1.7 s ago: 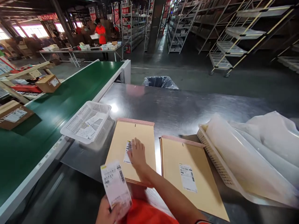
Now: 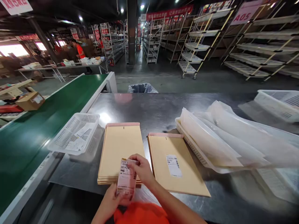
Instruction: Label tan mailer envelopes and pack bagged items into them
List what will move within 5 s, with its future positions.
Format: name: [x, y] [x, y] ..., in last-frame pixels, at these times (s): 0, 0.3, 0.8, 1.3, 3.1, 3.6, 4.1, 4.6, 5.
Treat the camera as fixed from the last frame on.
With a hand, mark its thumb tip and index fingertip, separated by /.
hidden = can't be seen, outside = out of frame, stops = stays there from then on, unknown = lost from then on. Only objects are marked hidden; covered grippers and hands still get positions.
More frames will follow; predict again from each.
shipping label backing strip: [127, 180] [122, 182] [122, 192] [110, 176] [122, 183] [109, 178] [111, 181] [117, 174] [124, 179]
tan mailer envelope: hidden hidden hidden hidden [122, 151] [122, 151] [146, 156] [171, 162] [173, 163]
white shipping label: [127, 173] [122, 173] [121, 155] [171, 167] [171, 167] [171, 167] [171, 167] hidden hidden
white shipping label: hidden hidden [122, 184] [107, 164] [123, 154] [123, 157] [147, 162] [172, 167] [172, 167]
white shipping label: hidden hidden hidden hidden [123, 177] [108, 160] [112, 174] [118, 165] [125, 173]
left hand: [125, 187]/[124, 181] [122, 165]/[123, 169] [116, 196]/[120, 194] [109, 172]/[113, 172] [121, 186]/[124, 192] [109, 170]/[110, 176] [108, 184]/[113, 186] [116, 179]/[118, 175] [121, 183]/[120, 175]
right hand: [128, 162]/[127, 160] [124, 161]/[123, 164] [121, 151]/[121, 143] [118, 177]/[117, 159] [124, 143]/[124, 145] [118, 156]/[119, 145] unknown

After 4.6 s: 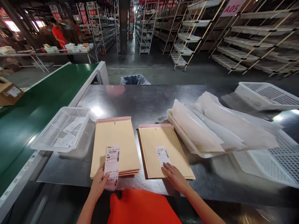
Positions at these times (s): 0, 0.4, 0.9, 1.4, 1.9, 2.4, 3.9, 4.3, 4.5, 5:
shipping label backing strip: [112, 168] [118, 173] [115, 177] [108, 179] [97, 176] [107, 165] [108, 181] [103, 172] [112, 179] [113, 169]
tan mailer envelope: [114, 145] [114, 145] [114, 145] [114, 145] [117, 147] [162, 150] [165, 152] [165, 152] [165, 152] hidden
tan mailer envelope: hidden hidden hidden hidden hidden [115, 146] [115, 146] [115, 146] [116, 146] [163, 147]
white shipping label: [112, 159] [119, 167] [114, 150] [115, 147] [117, 151] [162, 154] [163, 156] [163, 156] [163, 156] hidden
white shipping label: hidden hidden [115, 173] [108, 159] [97, 167] [105, 153] [115, 149] [116, 151] [116, 150] [163, 150]
white shipping label: hidden hidden hidden hidden hidden hidden [106, 171] [99, 162] [113, 171] [113, 162]
left hand: [110, 173]/[113, 168] [116, 177]/[114, 169] [111, 172]/[113, 179] [105, 175]/[107, 172] [92, 180]/[96, 176] [106, 168]/[108, 168] [107, 184]/[109, 180] [101, 171]/[104, 169] [108, 183]/[113, 184] [113, 174]/[114, 170]
right hand: [167, 174]/[160, 168] [120, 156]/[119, 156] [115, 141]/[115, 142] [111, 155]/[109, 145] [115, 171]/[111, 164] [171, 169]/[163, 166] [112, 154]/[110, 145] [114, 173]/[112, 153] [116, 165]/[113, 162] [175, 170]/[164, 166]

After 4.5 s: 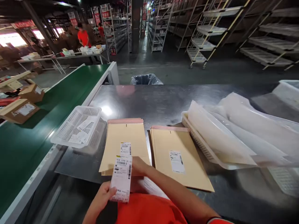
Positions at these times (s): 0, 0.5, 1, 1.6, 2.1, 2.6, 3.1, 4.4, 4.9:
shipping label backing strip: [121, 179] [122, 169] [130, 175] [125, 178] [114, 169] [117, 182] [121, 170] [126, 172] [114, 173]
tan mailer envelope: [125, 146] [176, 153] [178, 157] [178, 157] [178, 157] [178, 157] hidden hidden hidden
tan mailer envelope: hidden [125, 146] [125, 146] [125, 146] [125, 146] [126, 147] [178, 156] [172, 153] [172, 153]
white shipping label: [126, 151] [176, 156] [176, 159] [176, 159] [176, 159] [176, 159] hidden hidden hidden
white shipping label: [122, 171] [123, 162] [131, 168] [124, 152] [124, 156] [126, 150] [177, 161] [170, 157] [170, 157]
white shipping label: hidden hidden hidden [126, 174] [111, 158] [119, 173] [122, 160] [125, 161] [123, 151]
left hand: [118, 182]/[122, 184] [122, 174]/[122, 170] [127, 179]/[130, 175] [126, 185]/[127, 194] [114, 165]/[115, 169] [115, 181]/[120, 183] [120, 172]/[123, 168] [123, 162]/[124, 169] [114, 171]/[115, 170]
right hand: [126, 166]/[122, 162] [189, 179]/[177, 173] [132, 157]/[132, 153] [125, 140]/[124, 141] [123, 149]/[124, 140] [134, 160]/[127, 155] [181, 182]/[173, 174] [127, 148]/[126, 150] [118, 160]/[116, 149]

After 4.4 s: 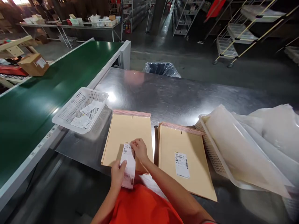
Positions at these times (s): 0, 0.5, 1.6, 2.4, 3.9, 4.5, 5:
shipping label backing strip: [128, 168] [115, 167] [121, 170] [127, 174] [123, 163] [131, 173] [123, 174]
tan mailer envelope: [129, 139] [129, 139] [183, 159] [186, 162] hidden hidden hidden
tan mailer envelope: hidden hidden [128, 138] [128, 138] [183, 148] [186, 161] [186, 161]
white shipping label: [128, 156] [127, 145] [181, 162] [183, 164] hidden hidden hidden
white shipping label: hidden [115, 152] [123, 150] [127, 155] [180, 152] [184, 164] [184, 164]
white shipping label: hidden [115, 179] [119, 182] [126, 185] [126, 154] [132, 166] [127, 146]
left hand: [126, 159]/[126, 165] [116, 166]/[117, 164] [122, 163]/[125, 161] [126, 156]/[124, 161] [123, 163]/[125, 157] [129, 173]/[128, 162] [122, 171]/[122, 177]
right hand: [131, 143]/[130, 145] [121, 153]/[119, 142] [181, 182]/[176, 174] [130, 142]/[129, 144] [185, 175]/[176, 166] [136, 156]/[135, 155] [130, 135]/[129, 137]

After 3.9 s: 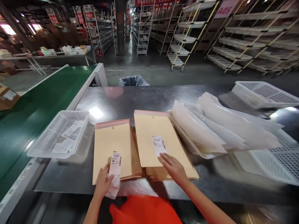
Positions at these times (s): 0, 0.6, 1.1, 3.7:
shipping label backing strip: [114, 175] [120, 178] [115, 185] [112, 171]
tan mailer envelope: [160, 141] [165, 152] [165, 152] hidden
white shipping label: [159, 146] [164, 156] [164, 156] hidden
white shipping label: [115, 164] [120, 172] [115, 156] [193, 182]
left hand: [114, 174]/[115, 167] [118, 179]/[117, 170] [113, 182]/[116, 189] [88, 173]/[108, 160]
right hand: [167, 164]/[158, 159] [120, 160]/[119, 159] [116, 144]/[115, 146] [120, 170]/[111, 156]

